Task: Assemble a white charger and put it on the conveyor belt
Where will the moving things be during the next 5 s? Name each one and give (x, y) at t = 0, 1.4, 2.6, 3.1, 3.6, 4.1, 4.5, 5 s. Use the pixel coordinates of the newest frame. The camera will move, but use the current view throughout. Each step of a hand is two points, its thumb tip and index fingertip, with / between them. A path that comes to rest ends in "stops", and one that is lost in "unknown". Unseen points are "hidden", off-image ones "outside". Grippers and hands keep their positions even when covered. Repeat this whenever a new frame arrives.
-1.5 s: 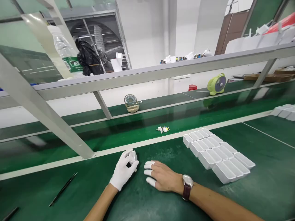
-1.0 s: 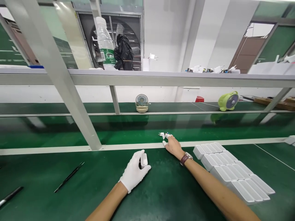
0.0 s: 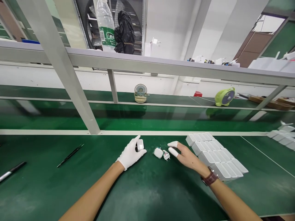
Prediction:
white charger shell: (140, 145) (142, 148) (146, 153) stops
left hand: (144, 150)/(139, 136) (145, 155)/(140, 137) (150, 157)/(151, 144) (150, 156)/(151, 145) (151, 156)/(152, 144) (151, 157)/(153, 145) stops
right hand: (171, 150)/(167, 146) (161, 156)/(158, 141) (160, 160)/(157, 146) stops

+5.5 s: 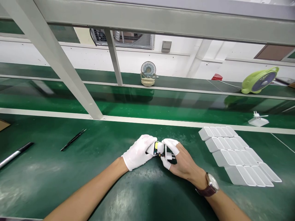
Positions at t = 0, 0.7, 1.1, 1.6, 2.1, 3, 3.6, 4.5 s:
white charger shell: (151, 148) (160, 147) (162, 147) (161, 143) (161, 137) (149, 147) (152, 149) (161, 152)
circuit board with white plug cap: (162, 150) (160, 142) (162, 142) (157, 143) (153, 133) (153, 136) (144, 141) (157, 147)
left hand: (155, 152)/(158, 140) (157, 152)/(160, 148) (156, 151)/(157, 142) (153, 149)/(154, 137) (153, 146)/(153, 141) (137, 134)/(142, 128) (150, 140)/(149, 137) (158, 153)/(156, 138)
right hand: (166, 156)/(164, 141) (162, 157)/(165, 141) (163, 156)/(161, 148) (162, 157)/(157, 149) (161, 155)/(156, 149) (165, 147)/(162, 142) (158, 153)/(154, 144) (162, 143)/(156, 142)

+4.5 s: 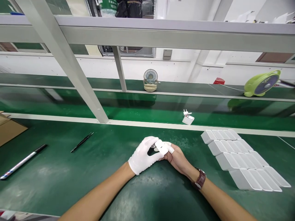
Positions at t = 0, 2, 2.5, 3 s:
white charger shell: (163, 150) (151, 108) stops
circuit board with white plug cap: (159, 145) (145, 104) stops
white charger shell: (245, 179) (245, 179) (244, 171) (217, 153)
left hand: (161, 155)/(159, 140) (141, 114)/(140, 116) (260, 189)/(256, 191) (233, 161)/(220, 162)
right hand: (164, 144)/(159, 144) (158, 158)/(157, 154) (156, 157)/(155, 153) unknown

